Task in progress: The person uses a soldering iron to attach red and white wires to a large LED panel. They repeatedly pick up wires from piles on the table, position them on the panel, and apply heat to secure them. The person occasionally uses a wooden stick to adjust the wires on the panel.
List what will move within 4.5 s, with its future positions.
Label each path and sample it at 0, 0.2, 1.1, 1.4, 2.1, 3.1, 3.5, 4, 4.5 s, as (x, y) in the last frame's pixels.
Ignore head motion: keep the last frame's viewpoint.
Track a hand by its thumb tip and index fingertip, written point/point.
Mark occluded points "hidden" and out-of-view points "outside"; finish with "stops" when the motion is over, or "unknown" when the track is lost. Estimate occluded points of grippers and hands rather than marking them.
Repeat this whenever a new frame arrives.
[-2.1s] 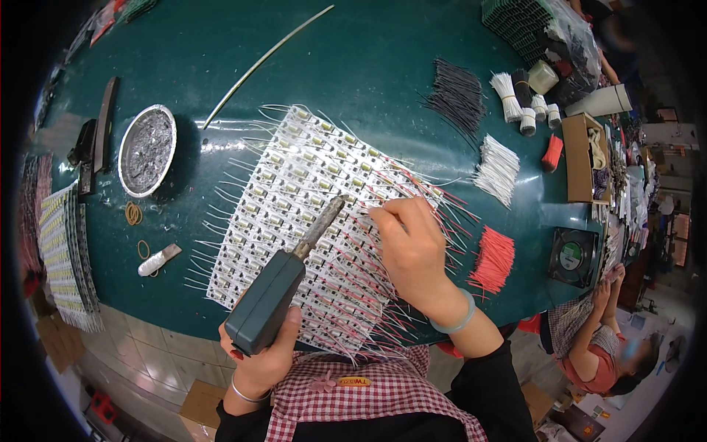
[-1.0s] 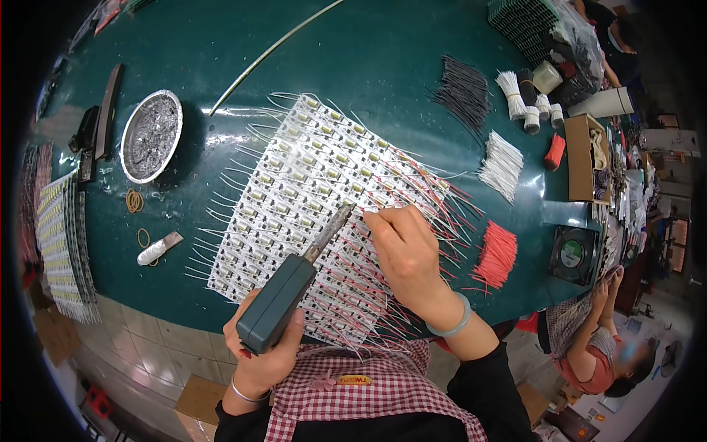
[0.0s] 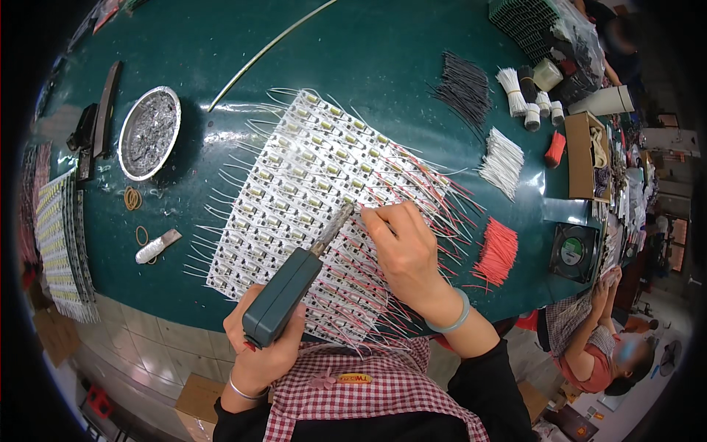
dark green soldering gun: (295, 273) (289, 276) (293, 272) (225, 279) (258, 287) (278, 293) (273, 298) (278, 305) (282, 304)
small bunch of white wires: (362, 207) (362, 206) (364, 207) (364, 207) (365, 228) (356, 224) (358, 224) (348, 238) (347, 237)
left hand: (298, 307)/(290, 296) (297, 307)/(288, 294) (299, 308)/(291, 295) (248, 309)/(218, 289) (279, 323)/(261, 302) (289, 322)/(278, 306) (285, 325)/(273, 307) (285, 333)/(275, 319) (286, 331)/(280, 322)
right hand: (377, 233)/(369, 211) (376, 233)/(368, 211) (378, 233)/(370, 211) (376, 233)/(370, 212) (377, 252)/(371, 231) (368, 247)/(363, 229) (370, 246)/(366, 230) (362, 260)/(354, 243) (362, 257)/(355, 243)

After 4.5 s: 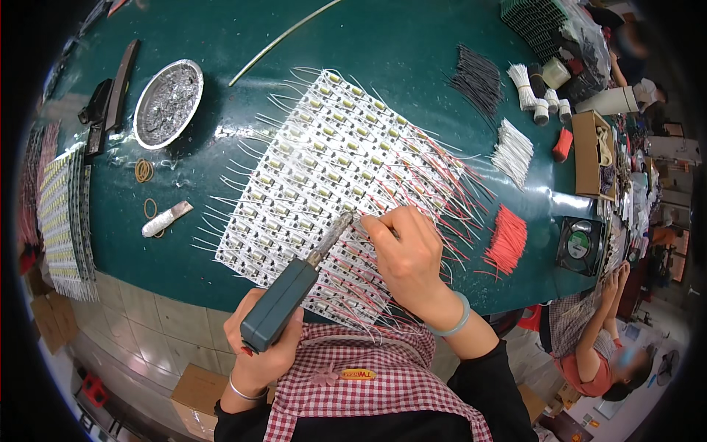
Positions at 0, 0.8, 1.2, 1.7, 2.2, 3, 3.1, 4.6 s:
dark green soldering gun: (293, 283) (276, 292) (283, 296) (285, 296) (273, 303) (281, 308) (281, 308) (245, 298)
small bunch of white wires: (362, 215) (361, 231) (357, 230) (355, 231) (357, 232) (349, 245) (350, 245) hidden
left hand: (295, 312)/(289, 301) (286, 321)/(275, 304) (288, 326)/(280, 312) (288, 326)/(282, 315) (283, 329)/(273, 315) (283, 335)/(277, 325) (284, 335)/(277, 325) (264, 328)/(243, 305)
right hand: (376, 236)/(371, 221) (374, 250)/(368, 234) (368, 250)/(364, 239) (370, 250)/(363, 238) (369, 250)/(364, 238) (362, 262)/(357, 251) (362, 262)/(357, 251) (509, 164)/(512, 163)

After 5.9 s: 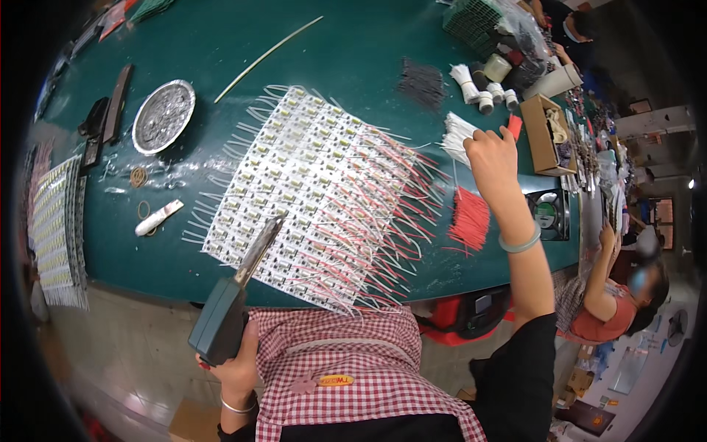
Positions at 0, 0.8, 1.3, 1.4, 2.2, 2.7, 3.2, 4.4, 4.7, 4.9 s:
dark green soldering gun: (228, 298) (232, 302) (241, 303) (244, 285) (275, 272) (243, 260) (254, 307) (253, 312) (246, 315) (246, 316)
small bunch of white wires: (466, 140) (385, 194) (321, 245) (312, 260) (299, 299) (315, 260) (316, 240) (315, 240) (325, 245) (311, 254)
left hand: (247, 322)/(229, 304) (254, 327)/(239, 312) (266, 327)/(254, 315) (276, 318)/(259, 300) (292, 303)/(286, 291) (271, 300)/(253, 276) (266, 332)/(255, 318) (266, 336)/(256, 323) (262, 335)/(249, 320) (261, 338)/(248, 323)
right hand: (475, 152)/(470, 152) (404, 201)/(392, 193) (329, 258)/(322, 250) (323, 269)/(317, 260) (315, 298)/(309, 292) (328, 274)/(318, 264) (334, 257)/(322, 240) (332, 258)/(321, 241) (343, 263)/(330, 246) (333, 269)/(320, 255)

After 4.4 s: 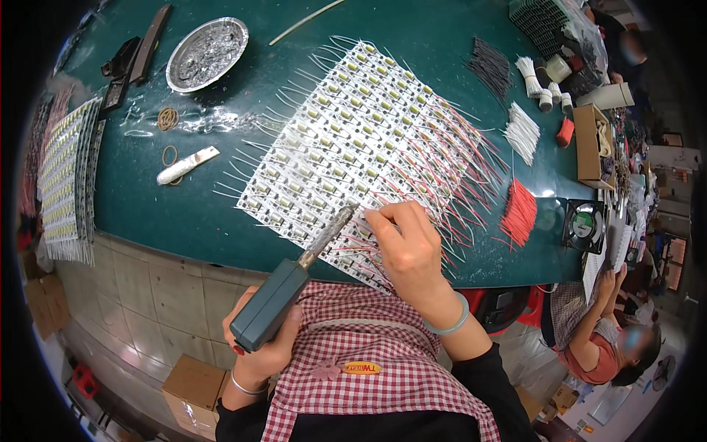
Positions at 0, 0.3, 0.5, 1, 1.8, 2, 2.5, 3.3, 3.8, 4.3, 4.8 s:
dark green soldering gun: (284, 283) (276, 285) (275, 286) (283, 292) (280, 293) (277, 295) (273, 303) (281, 303) (272, 308) (272, 314) (276, 312)
small bunch of white wires: (366, 210) (380, 217) (364, 225) (356, 225) (356, 225) (356, 225) (351, 242) (348, 236) (349, 238) (337, 252) (338, 251)
left hand: (294, 311)/(286, 295) (291, 310)/(279, 291) (290, 313)/(276, 294) (290, 318)/(280, 304) (290, 319)/(280, 306) (286, 322)/(276, 306) (282, 327)/(273, 313) (286, 327)/(275, 313) (281, 332)/(272, 318) (279, 335)/(269, 324) (278, 334)/(270, 326)
right hand: (381, 232)/(373, 212) (396, 239)/(388, 219) (384, 245)/(376, 228) (368, 241)/(361, 227) unknown

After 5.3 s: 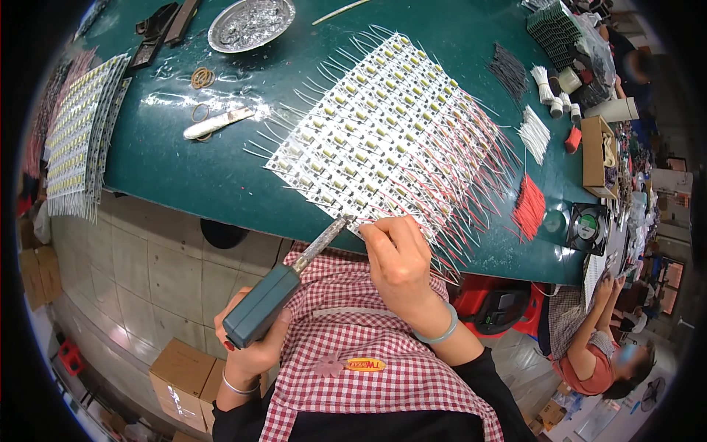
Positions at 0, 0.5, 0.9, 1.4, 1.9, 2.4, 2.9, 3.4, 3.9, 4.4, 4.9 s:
dark green soldering gun: (276, 286) (285, 285) (244, 279) (162, 80) (185, 105) (188, 93) (203, 96) (200, 67) (303, 44) (349, 55) (391, 99)
small bunch of white wires: (361, 225) (361, 225) (363, 225) (358, 233) (531, 127) hidden hidden hidden hidden hidden hidden
small bunch of black wires: hidden hidden hidden hidden hidden hidden (493, 67) (506, 57) (469, 83) (483, 82) (456, 104)
left hand: (285, 313)/(276, 297) (288, 310)/(281, 299) (262, 306)/(248, 288) (188, 120)/(166, 115) (209, 140)/(199, 127) (216, 130)/(200, 116) (236, 135)/(214, 114) (239, 109)/(201, 81) (339, 105)/(280, 42) (388, 114)/(340, 59) (402, 141)/(381, 105)
right hand: (374, 241)/(367, 226) (375, 240)/(368, 227) (375, 241)/(368, 227) (373, 244)/(367, 233) (531, 132)/(532, 129) (515, 93)/(516, 88) (497, 72)/(497, 70) (511, 68)/(509, 57) (488, 96)/(485, 93) (489, 99)/(488, 93) (465, 121)/(461, 106)

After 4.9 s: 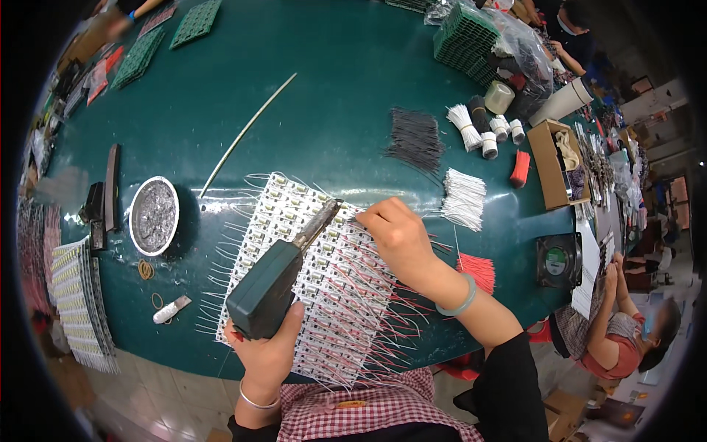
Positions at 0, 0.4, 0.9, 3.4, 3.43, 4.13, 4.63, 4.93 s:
dark green soldering gun: (278, 269) (296, 267) (309, 264) (302, 281) (302, 281) (299, 283) (287, 292) (290, 297)
small bunch of black wires: (358, 217) (356, 214) (356, 214) (352, 227) (352, 226) (351, 227) (356, 234) (346, 241)
left hand: (298, 308)/(272, 280) (308, 301)/(294, 291) (313, 296)/(304, 291) (306, 312)/(297, 303) (306, 312)/(297, 303) (307, 314)/(297, 307) (300, 321)/(286, 311) (302, 330)/(291, 317)
right hand: (374, 229)/(363, 219) (372, 235)/(362, 218) (371, 235)/(360, 217) (369, 247)/(356, 228) (369, 247)/(356, 228) (367, 248)/(357, 229) (369, 254)/(360, 236) (361, 262)/(352, 243)

